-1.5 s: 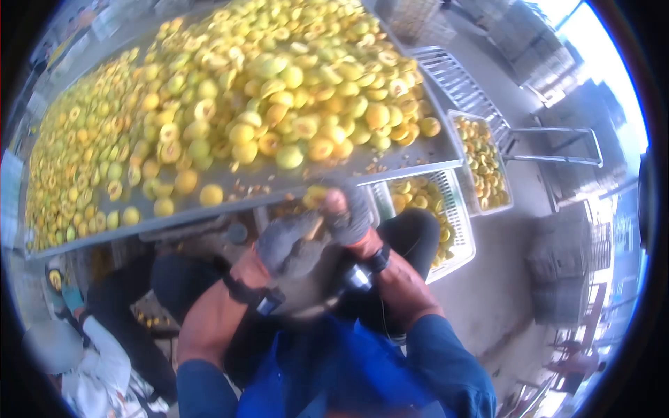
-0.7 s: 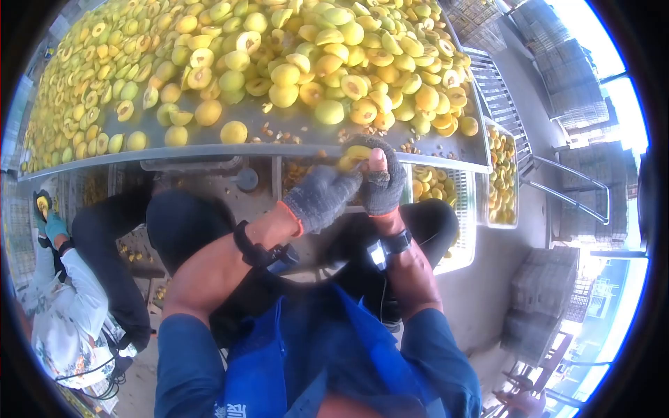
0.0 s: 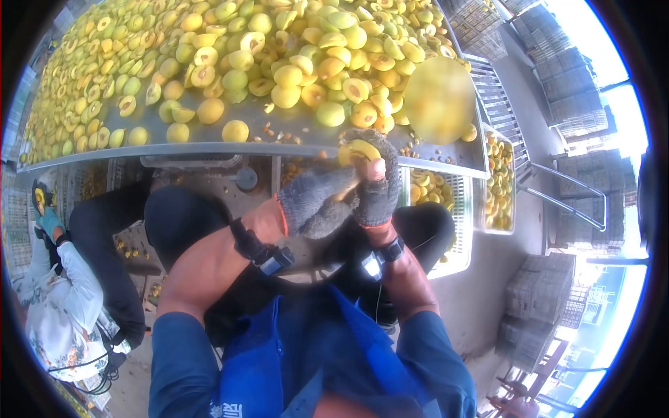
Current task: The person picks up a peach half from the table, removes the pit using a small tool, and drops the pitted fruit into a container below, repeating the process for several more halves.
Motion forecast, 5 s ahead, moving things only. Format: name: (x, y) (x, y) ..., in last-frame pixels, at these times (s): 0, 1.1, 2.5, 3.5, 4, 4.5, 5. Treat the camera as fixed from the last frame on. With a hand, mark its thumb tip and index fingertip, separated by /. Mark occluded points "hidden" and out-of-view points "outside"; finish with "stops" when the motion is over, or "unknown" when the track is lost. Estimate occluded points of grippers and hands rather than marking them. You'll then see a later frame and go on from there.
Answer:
small metal pitting tool: (346, 190) hidden hidden (324, 161) (333, 160) hidden hidden
greenish-yellow peach half: hidden hidden (347, 136) (339, 148) (340, 149) (340, 150) (334, 152)
left hand: (353, 173)/(360, 179) (329, 181)/(307, 181) (306, 153)/(311, 164) (330, 157)/(331, 176) (334, 152)/(337, 178) (342, 195)/(344, 175) (334, 157)/(341, 140)
right hand: (382, 159)/(365, 139) (471, 192)/(475, 185) (367, 125)/(349, 116) (344, 138)/(331, 130) (357, 134)/(336, 131) (345, 142)/(333, 141) (348, 135)/(324, 133)

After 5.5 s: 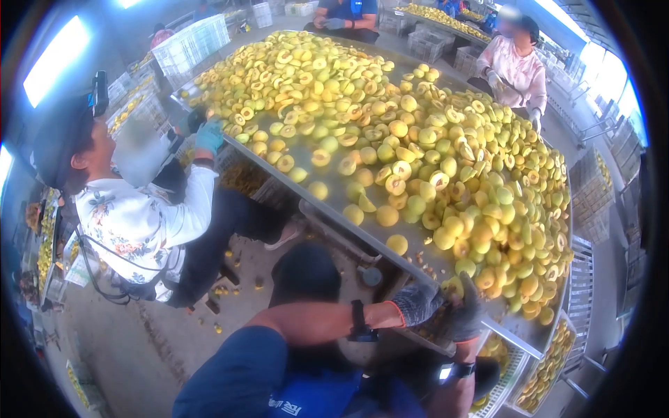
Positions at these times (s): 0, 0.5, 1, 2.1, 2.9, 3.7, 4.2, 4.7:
greenish-yellow peach half: (453, 286) (454, 294) (455, 297) (451, 297) (453, 302) hidden hidden hidden
left hand: (443, 297)/(436, 296) (446, 306)/(443, 303) (449, 308)/(449, 306) (451, 307)/(454, 308) (453, 314)/(450, 318) (432, 321)/(428, 312) (434, 324)/(428, 314) (465, 307)/(463, 315)
right hand: (453, 293)/(464, 274) (457, 302)/(463, 281) (457, 303)/(462, 284) (454, 301)/(464, 282) (453, 311)/(463, 290) (516, 366)/(528, 355) (499, 281)/(507, 264) (480, 291)/(486, 277)

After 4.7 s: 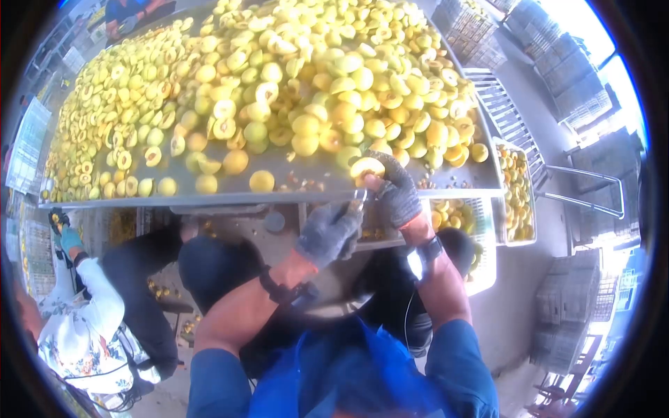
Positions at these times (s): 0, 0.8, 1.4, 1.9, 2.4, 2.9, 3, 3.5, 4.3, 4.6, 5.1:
small metal pitting tool: (359, 201) (348, 192) (357, 191) (356, 191) (359, 194) (354, 190) (354, 190) (354, 189) (362, 199) (365, 208) (367, 219)
bright yellow peach half: (367, 169) (353, 180) (363, 179) (359, 181) (361, 181) (357, 179) (357, 180) (359, 178) (366, 185) (368, 190) (372, 195)
left hand: (359, 207)/(366, 215) (352, 200)/(355, 202) (359, 201)/(360, 194) (355, 200)/(356, 198) (359, 199)/(360, 207) (357, 196)/(359, 204) (357, 196)/(358, 203) (356, 205)/(357, 198) (363, 203)/(361, 203) (367, 210)/(369, 215) (358, 211)/(376, 226)
right hand: (369, 177)/(368, 158) (352, 189)/(362, 167) (363, 186)/(371, 163) (357, 189)/(370, 165) (359, 188)/(370, 165) (358, 188)/(367, 162) (358, 188)/(366, 164) (363, 189)/(368, 163) (370, 194)/(368, 166) (370, 198)/(365, 172) (378, 207)/(368, 180)

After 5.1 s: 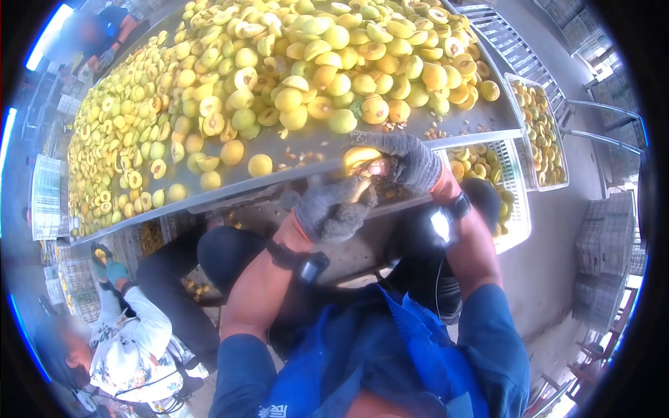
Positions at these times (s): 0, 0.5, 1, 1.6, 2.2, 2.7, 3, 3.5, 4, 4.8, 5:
small metal pitting tool: (361, 187) hidden hidden (362, 171) (337, 165) (347, 170) (357, 171) (364, 172) (367, 169) (369, 160) (370, 161)
bright yellow peach half: (362, 160) (457, 137) hidden hidden hidden hidden hidden hidden hidden hidden hidden
orange-yellow peach half: (398, 111) (398, 111) (393, 117) (372, 146) (359, 147) (370, 155) (364, 158) (363, 158) (367, 155) (367, 147) (368, 148)
left hand: (348, 180)/(373, 193) (344, 212)/(336, 208) (359, 209)/(346, 202) (359, 178)/(367, 175) (339, 167)/(347, 175) (348, 174)/(352, 174) (356, 177)/(353, 181) (365, 178)/(367, 179) (372, 179)/(371, 177) (372, 168)/(375, 174) (373, 171)/(371, 173)
right hand: (370, 172)/(354, 144) (452, 134)/(449, 119) (400, 121)/(392, 104) (384, 133)/(368, 140) (352, 157)/(349, 118) (386, 120)/(362, 132) (376, 134)/(362, 148) (377, 139)/(359, 140) (382, 136)/(363, 138) (385, 136)/(368, 128) (386, 136)/(369, 129)

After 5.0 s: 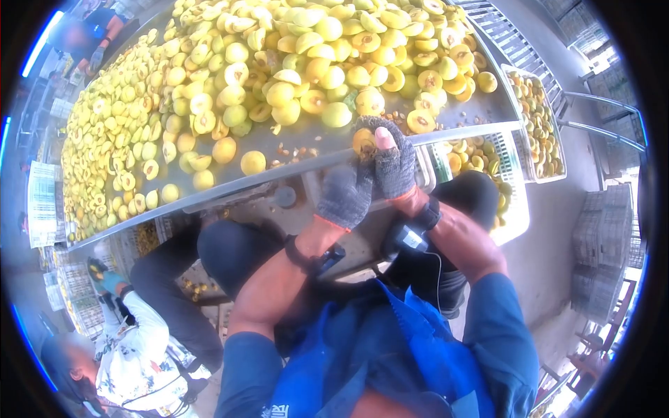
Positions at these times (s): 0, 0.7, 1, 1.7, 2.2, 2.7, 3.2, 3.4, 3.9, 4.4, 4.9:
small metal pitting tool: (366, 156) (366, 164) (367, 162) (373, 177) hidden hidden hidden hidden hidden hidden hidden
orange-yellow peach half: (364, 142) (365, 150) (365, 149) (371, 168) (362, 151) (359, 155) (359, 159) (356, 163) (360, 155) (354, 157) (348, 159)
left hand: (369, 166)/(367, 168) (369, 168)/(367, 175) (373, 167)/(371, 174) (373, 185)/(374, 193) (360, 170)/(357, 176) (365, 168)/(360, 181) (365, 177)/(357, 184) (362, 178)/(355, 185) (356, 169)/(352, 170) (356, 176)/(358, 177) (354, 179)/(352, 186)
right hand: (382, 130)/(364, 123) (379, 132)/(362, 135) (378, 132)/(362, 136) (371, 162)/(362, 152) (370, 134)/(362, 146) (363, 138)/(364, 151) (361, 142)/(364, 151) (360, 145)/(362, 151) (368, 139)/(358, 139) (367, 167)/(356, 138) (361, 166)/(349, 139)

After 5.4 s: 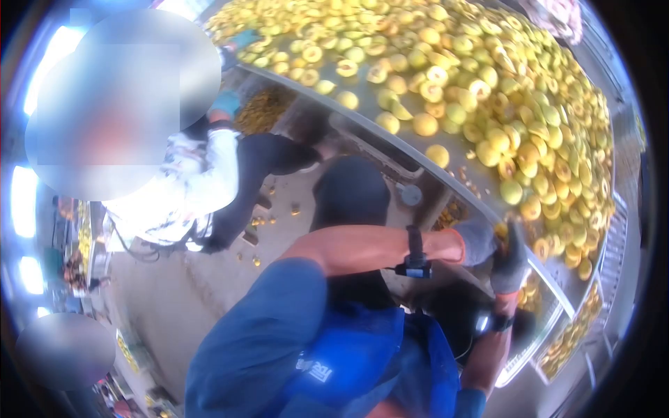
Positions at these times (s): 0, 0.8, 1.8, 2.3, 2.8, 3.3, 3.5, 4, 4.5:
orange-yellow peach half: (501, 230) (496, 231) (509, 242) (503, 244) (500, 239) (501, 239) (500, 238) (500, 235) (503, 230)
right hand: (503, 245)/(512, 223) (495, 247)/(507, 222) (518, 239)/(511, 232) (519, 239)/(505, 235) (516, 233)/(500, 231) (517, 237)/(502, 235) (514, 233)/(498, 233) (513, 231)/(500, 225) (504, 238)/(514, 220)

